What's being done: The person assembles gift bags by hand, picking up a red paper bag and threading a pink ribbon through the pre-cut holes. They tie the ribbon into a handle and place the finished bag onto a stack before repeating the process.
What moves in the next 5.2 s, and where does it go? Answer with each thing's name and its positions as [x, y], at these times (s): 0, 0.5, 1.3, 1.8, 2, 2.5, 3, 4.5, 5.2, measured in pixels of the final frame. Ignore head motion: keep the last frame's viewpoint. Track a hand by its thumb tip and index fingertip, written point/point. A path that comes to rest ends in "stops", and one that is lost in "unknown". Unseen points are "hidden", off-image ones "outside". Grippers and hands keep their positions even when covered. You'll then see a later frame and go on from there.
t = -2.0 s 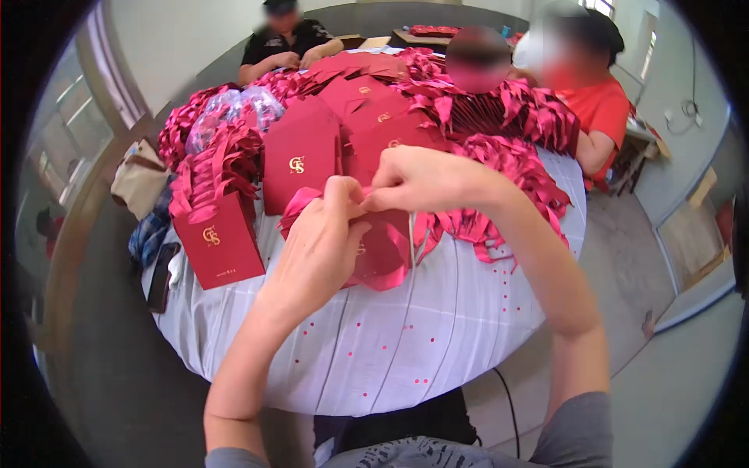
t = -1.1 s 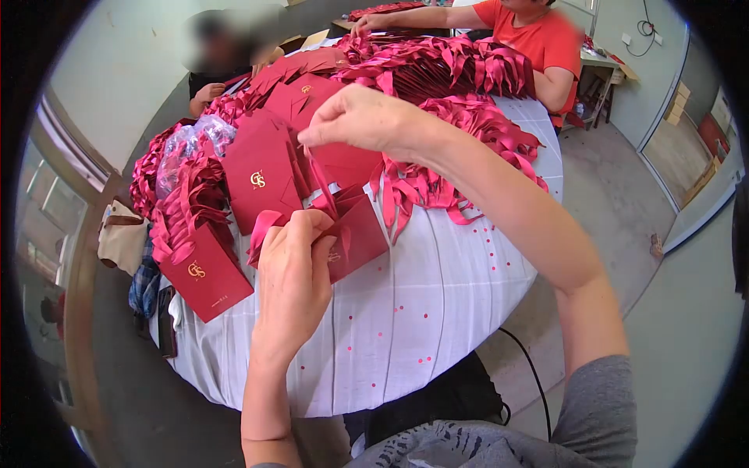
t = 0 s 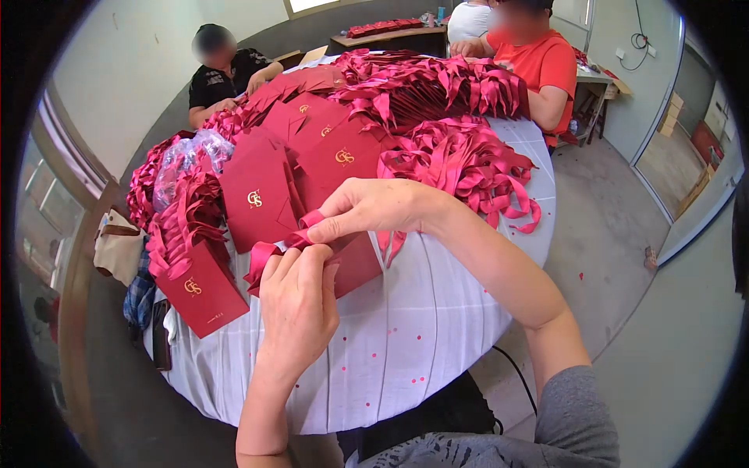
red paper gift bag: [349, 263] [340, 259] [344, 264] [344, 263] [342, 259] [333, 262] [337, 266] [359, 254] [364, 281]
pink satin ribbon: [309, 225] [324, 198] [336, 204] [342, 202] [344, 203] [343, 199] [345, 212] [338, 209] [332, 245]
left hand: [327, 265]/[329, 258] [328, 266]/[326, 260] [330, 272]/[331, 269] [338, 270]/[332, 274] [340, 274]/[330, 281] [334, 270]/[315, 236] [332, 278]/[318, 242] [266, 220]/[313, 234] [250, 229]/[271, 217]
right hand: [307, 238]/[323, 252] [313, 206]/[302, 186] [324, 165]/[325, 167] [331, 148]/[331, 171] [336, 146]/[338, 173] [353, 133]/[326, 149] [355, 139]/[345, 144] [352, 167]/[349, 188] [336, 205]/[341, 221]

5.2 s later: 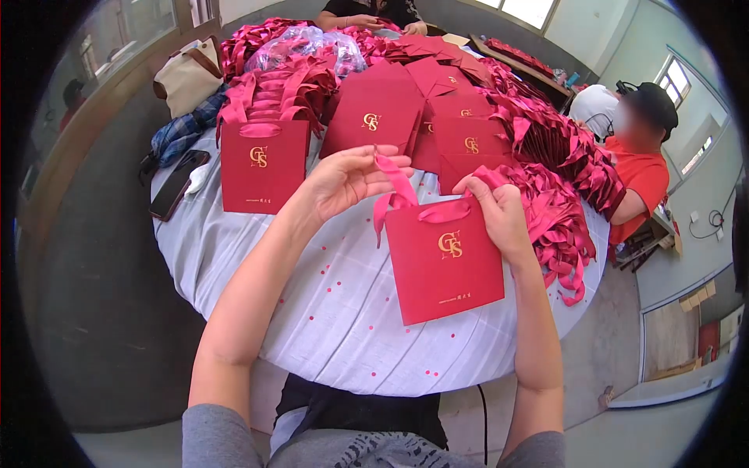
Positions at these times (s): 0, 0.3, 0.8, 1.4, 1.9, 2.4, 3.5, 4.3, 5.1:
red paper gift bag: [445, 260] [458, 251] [444, 255] [402, 277] [438, 246] [423, 260] [257, 174] [256, 182] [256, 182]
pink satin ribbon: [439, 212] [458, 196] [441, 209] [398, 228] [435, 196] [414, 210] [250, 135] [251, 141] hidden
left hand: [374, 145]/[395, 148] [399, 201]/[430, 188] [408, 176]/[419, 171] [362, 149]/[369, 146] [381, 141]/[384, 190] [407, 184]/[412, 193] [214, 124]/[216, 116] [218, 81]/[205, 67] [358, 128]/[381, 97]
right hand: [468, 182]/[458, 197] [488, 170]/[473, 187] [468, 183]/[459, 196] [424, 212]/[428, 215] [475, 177]/[465, 188] [456, 193]/[452, 197] [307, 130]/[320, 123] [444, 210]/[435, 210] [491, 246]/[479, 236]

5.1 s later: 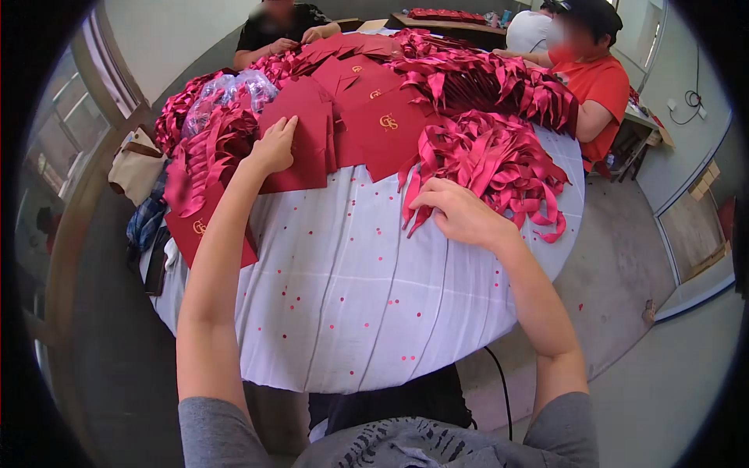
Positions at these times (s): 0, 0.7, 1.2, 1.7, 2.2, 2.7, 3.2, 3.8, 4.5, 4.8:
red paper gift bag: [295, 138] [305, 166] [352, 266] [327, 286] [336, 230] [325, 217] [334, 212] [350, 246] [343, 239] [339, 240]
pink satin ribbon: hidden [420, 206] [435, 434] outside [417, 320] [376, 296] [365, 273] [352, 294] stops
left hand: [282, 153]/[292, 116] [291, 151]/[288, 133] [322, 253]/[327, 238] [290, 281]/[315, 249] [306, 234]/[320, 210] [306, 216]/[308, 196] [293, 198]/[293, 189] [313, 212]/[321, 211] [310, 212]/[322, 211] [313, 218]/[321, 209]
right hand: [434, 213]/[418, 208] [429, 184]/[426, 179] [391, 462]/[358, 461] outside [345, 182]/[333, 172] [345, 195]/[343, 187] [366, 143]/[360, 126] [337, 205]/[331, 190] [339, 217]/[339, 209] [335, 222]/[338, 212]

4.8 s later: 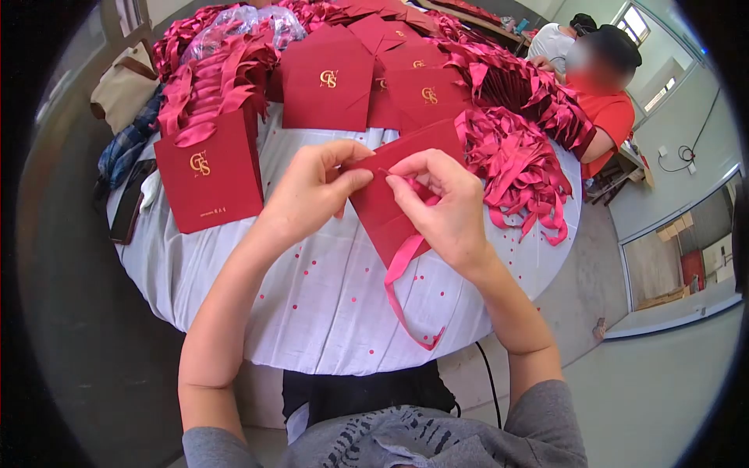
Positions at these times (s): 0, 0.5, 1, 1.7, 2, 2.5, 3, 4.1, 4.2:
red paper gift bag: [398, 205] [422, 165] [431, 149] [403, 201] [420, 193] [429, 201] [431, 193] [400, 190] [404, 169]
pink satin ribbon: [397, 269] [402, 273] [407, 277] [409, 253] [415, 253] [417, 257] [432, 249] [403, 221] [408, 230]
left hand: [372, 174]/[377, 166] [382, 182]/[390, 162] [396, 186]/[408, 163] [381, 187]/[393, 151] [383, 184]/[392, 152] [400, 191]/[401, 164] [403, 194]/[399, 180] [375, 179]/[363, 159] [378, 176]/[367, 156]
right hand: [393, 184]/[400, 174] [409, 190]/[427, 188] [418, 185]/[434, 189] [417, 158]/[424, 151] [409, 157]/[421, 162] [403, 158]/[409, 164] [384, 122]/[384, 128] [408, 134]/[422, 155] [401, 201]/[416, 199]

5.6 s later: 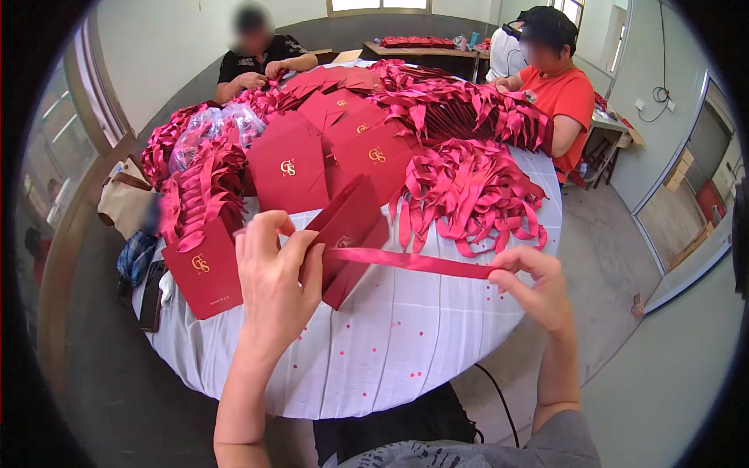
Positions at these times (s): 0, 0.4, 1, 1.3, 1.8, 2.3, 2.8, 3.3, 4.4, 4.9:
red paper gift bag: [349, 240] [365, 248] [361, 250] [360, 254] [364, 255] [367, 255] [370, 262] [380, 256] [397, 263] [400, 262]
pink satin ribbon: [410, 261] [432, 243] [372, 285] [371, 275] [369, 270] [366, 273] [387, 287] [406, 259] [422, 258] [391, 196]
left hand: [310, 250]/[310, 239] [335, 227]/[350, 205] [350, 215]/[355, 201] [356, 216]/[361, 206] [361, 221]/[369, 210] [365, 222]/[372, 210] [374, 226]/[380, 214] [376, 232]/[384, 202] [384, 243]/[390, 221] [387, 244]/[388, 232]
right hand: [490, 278]/[492, 271] [519, 240]/[521, 224] [389, 221]/[380, 222] [384, 226]/[378, 231] [387, 227]/[388, 231] [390, 226]/[394, 229] [391, 227]/[397, 230] [396, 230]/[401, 198] [385, 225]/[378, 223] [400, 124]/[392, 133]

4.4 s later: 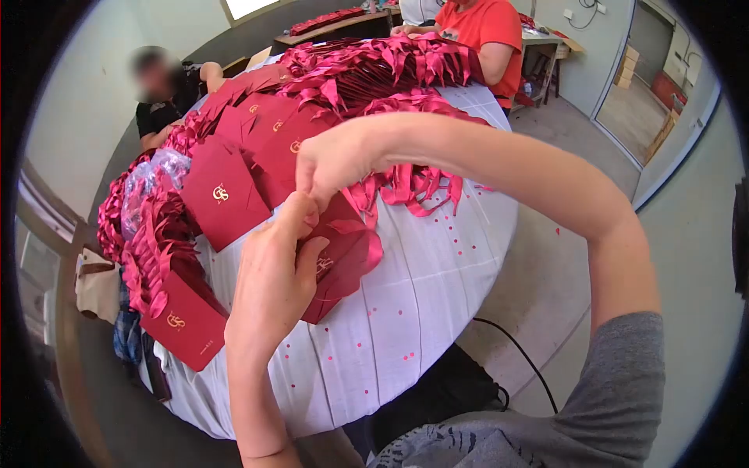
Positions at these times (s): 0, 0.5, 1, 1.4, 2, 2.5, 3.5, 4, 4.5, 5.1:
red paper gift bag: [334, 257] [337, 255] [337, 251] [335, 253] [316, 270] [319, 280] [314, 294] [319, 299] [328, 303] [333, 303]
pink satin ribbon: [365, 240] [312, 187] [308, 196] [310, 187] [303, 266] [302, 269] [291, 262] [294, 264] [299, 268] [305, 268]
left hand: [313, 242]/[309, 217] [316, 242]/[313, 230] [332, 243]/[314, 230] [312, 243]/[308, 227] [240, 246]/[243, 260] [264, 236]/[257, 242] [248, 261]/[257, 242] [260, 255]/[259, 259] [267, 259]/[265, 265] [249, 257]/[235, 251]
right hand: [313, 221]/[307, 220] [293, 110]/[290, 123] [309, 196]/[303, 205] [305, 199]/[299, 202] [299, 204]/[300, 203] [296, 221]/[297, 208] [298, 231]/[308, 226] [301, 226]/[310, 223] [302, 228]/[325, 232] [303, 233]/[307, 231]

